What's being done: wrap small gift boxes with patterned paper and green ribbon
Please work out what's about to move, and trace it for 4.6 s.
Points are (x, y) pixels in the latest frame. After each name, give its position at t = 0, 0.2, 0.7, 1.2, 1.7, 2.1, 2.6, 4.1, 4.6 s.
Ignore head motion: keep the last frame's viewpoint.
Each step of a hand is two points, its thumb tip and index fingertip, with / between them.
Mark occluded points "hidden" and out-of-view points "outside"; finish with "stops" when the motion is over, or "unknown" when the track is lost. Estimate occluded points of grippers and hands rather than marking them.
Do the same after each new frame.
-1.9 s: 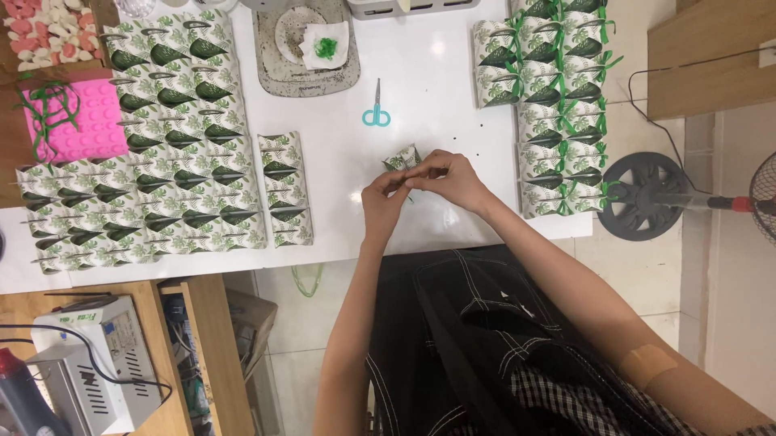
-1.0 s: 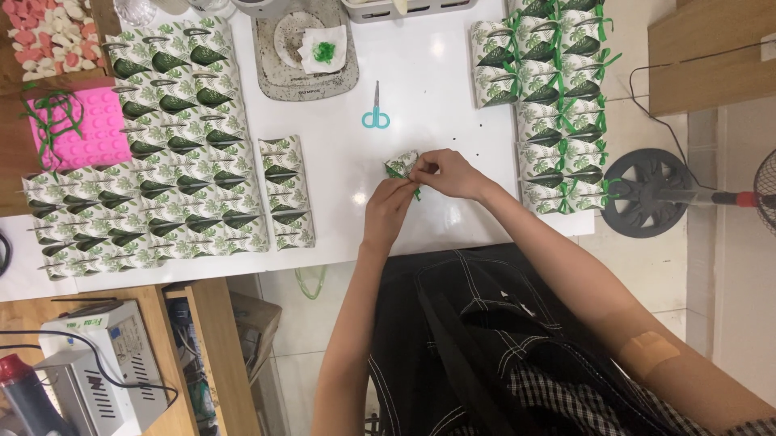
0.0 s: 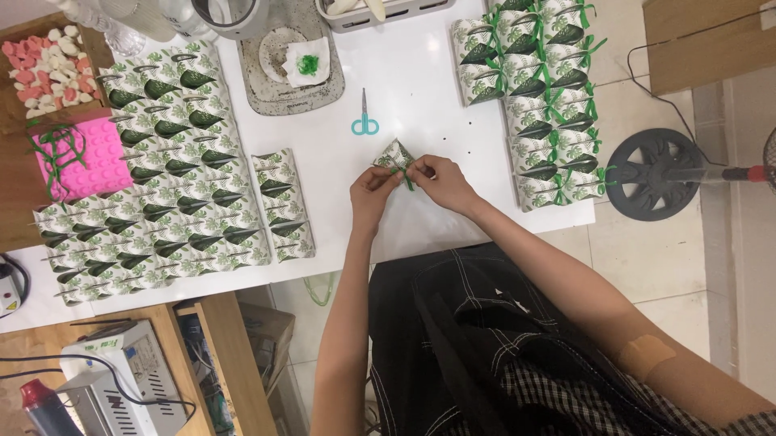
green ribbon: (404, 176) (403, 177) (396, 177) (392, 177) (393, 181) (389, 178) (390, 177) stops
left hand: (399, 175)/(395, 174) (400, 179)/(396, 176) (391, 183)/(388, 177) (389, 183)/(386, 180) (395, 187)/(392, 186) (393, 185)/(391, 189) (394, 185)/(388, 184) (366, 173)/(353, 155) (363, 177)/(356, 154)
right hand: (409, 172)/(411, 175) (410, 177)/(412, 180) (405, 178)/(397, 171) (405, 176)/(402, 167) (400, 181)/(400, 179) (400, 185)/(397, 183) (399, 180)/(398, 181) (410, 172)/(413, 174) (417, 169)/(419, 172)

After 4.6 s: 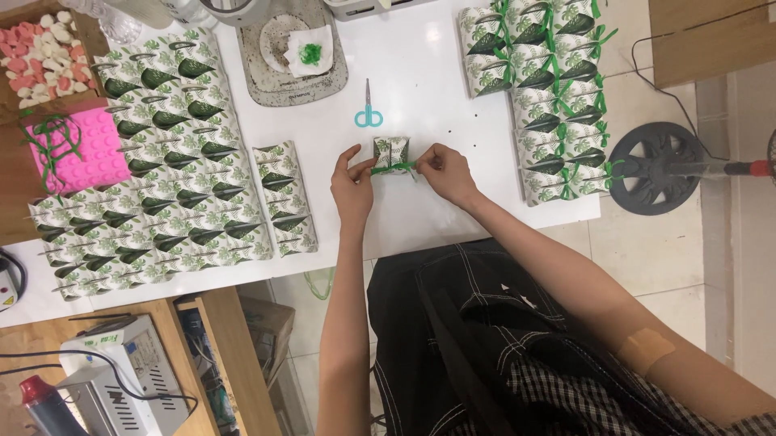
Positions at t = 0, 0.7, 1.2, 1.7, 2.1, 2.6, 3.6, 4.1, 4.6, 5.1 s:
green ribbon: (396, 167) (398, 165) (406, 163) (406, 162) (408, 162) (399, 151) (410, 156) (413, 162) stops
left hand: (366, 171)/(359, 147) (383, 177)/(359, 129) (409, 173)/(391, 139) (407, 170)/(388, 143) (407, 171)/(389, 145) (398, 154)/(376, 144) (415, 161)/(382, 142) (416, 163)/(387, 139) (413, 179)/(385, 130) (408, 168)/(397, 158)
right hand: (422, 163)/(423, 166) (422, 156)/(425, 157) (424, 155)/(415, 145) (426, 176)/(422, 177) (431, 177)/(427, 178) (407, 190)/(416, 176) (416, 181)/(425, 181) (419, 196)/(424, 193) (414, 200)/(426, 195) (420, 182)/(427, 168)

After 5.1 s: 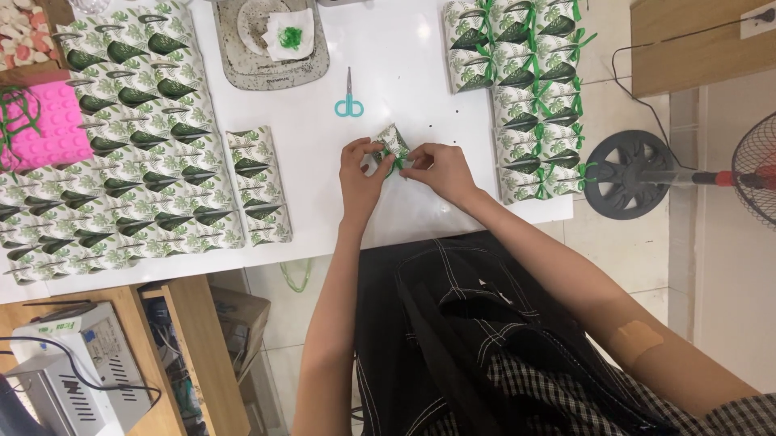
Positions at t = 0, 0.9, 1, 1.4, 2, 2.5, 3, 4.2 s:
green ribbon: (398, 159) (401, 160) (398, 158) (397, 159) (401, 160) (402, 160) (410, 158) (421, 151)
left hand: (392, 158)/(382, 148) (391, 160)/(385, 157) (388, 160)/(381, 156) (386, 161)/(384, 163) (386, 162)/(384, 165) (387, 160)/(378, 151) (382, 160)/(375, 150) (407, 185)/(396, 165)
right hand: (404, 173)/(412, 160) (411, 156)/(412, 151) (410, 155)/(411, 151) (413, 155)/(415, 153) (414, 153)/(416, 150) (416, 152)/(422, 147) (431, 147)/(430, 142) (366, 117)/(360, 116)

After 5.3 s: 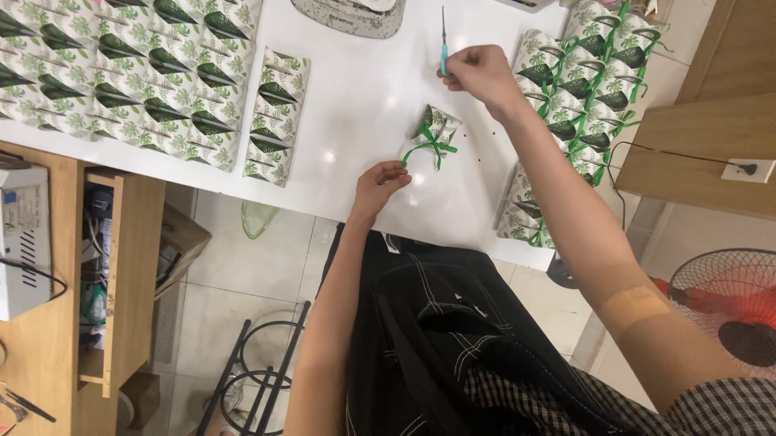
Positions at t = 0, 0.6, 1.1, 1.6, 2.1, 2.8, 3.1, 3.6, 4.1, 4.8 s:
small teal-handled scissors: (444, 48) (433, 183) (416, 181) (415, 181) (417, 179) (415, 185) (424, 186) (422, 177) stops
left hand: (409, 179)/(403, 166) (398, 160)/(402, 159) (398, 164)/(403, 165) (395, 166)/(400, 168) (398, 165)/(402, 169) (398, 156)/(404, 158) (394, 154)/(404, 157) (400, 166)/(402, 158) (403, 168)/(391, 156) (404, 168)/(391, 156)
right hand: (449, 65)/(445, 71) (436, 187)/(431, 198) (415, 182)/(415, 194) (415, 184)/(417, 196) (415, 182)/(418, 195) (416, 187)/(418, 199) (425, 189)/(423, 202) (421, 179)/(423, 193) stops

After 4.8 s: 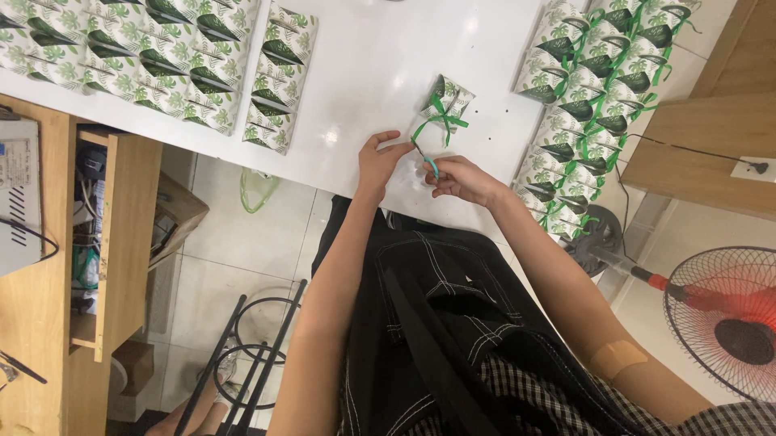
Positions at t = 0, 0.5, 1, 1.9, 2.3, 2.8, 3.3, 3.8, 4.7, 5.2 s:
small leaf-patterned gift box: (447, 99) (447, 99) (447, 99) (447, 99) (447, 99) (447, 99) (463, 109) (450, 108) (445, 101) (445, 101)
small teal-handled scissors: (428, 159) (429, 161) (429, 160) (460, 179) (470, 190) (529, 151) (488, 99) (479, 145) (415, 152) (415, 146)
left hand: (411, 147)/(397, 135) (411, 147)/(400, 135) (413, 148)/(401, 135) outside outside (423, 99)/(424, 77) (423, 140)/(438, 151) (406, 128)/(418, 141) (404, 133)/(407, 137) (404, 133)/(406, 140)
right hand: (427, 163)/(428, 174) (429, 166)/(429, 176) (428, 164)/(431, 175) (462, 190)/(463, 199) (471, 195)/(466, 208) (528, 150)/(505, 147) (483, 112)/(482, 121) (477, 160)/(471, 166) (413, 149)/(406, 175) (413, 141)/(406, 169)

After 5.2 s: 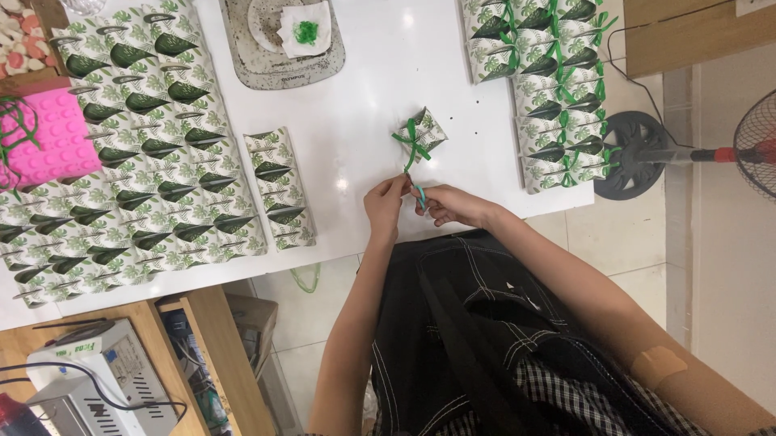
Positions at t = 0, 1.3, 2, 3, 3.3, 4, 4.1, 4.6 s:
green ribbon: (413, 142) (412, 145) (412, 145) (412, 148) (412, 148) (412, 148) (412, 148) (431, 141)
small teal-handled scissors: (417, 189) (417, 188) (419, 189) (448, 189) (460, 197) (481, 185) (482, 174) (490, 168)
left hand: (402, 177)/(407, 179) (403, 177)/(402, 176) (404, 178)/(404, 177) (357, 158)/(359, 158) (303, 65)/(302, 69) (355, 109)/(401, 72) (374, 131)/(428, 99) (387, 173)/(400, 127)
right hand: (413, 187)/(421, 211) (418, 192)/(429, 209) (418, 192)/(428, 207) (453, 189)/(459, 209) (464, 199)/(470, 219) (485, 191)/(471, 203) (483, 180)/(464, 184) (492, 173)/(469, 175)

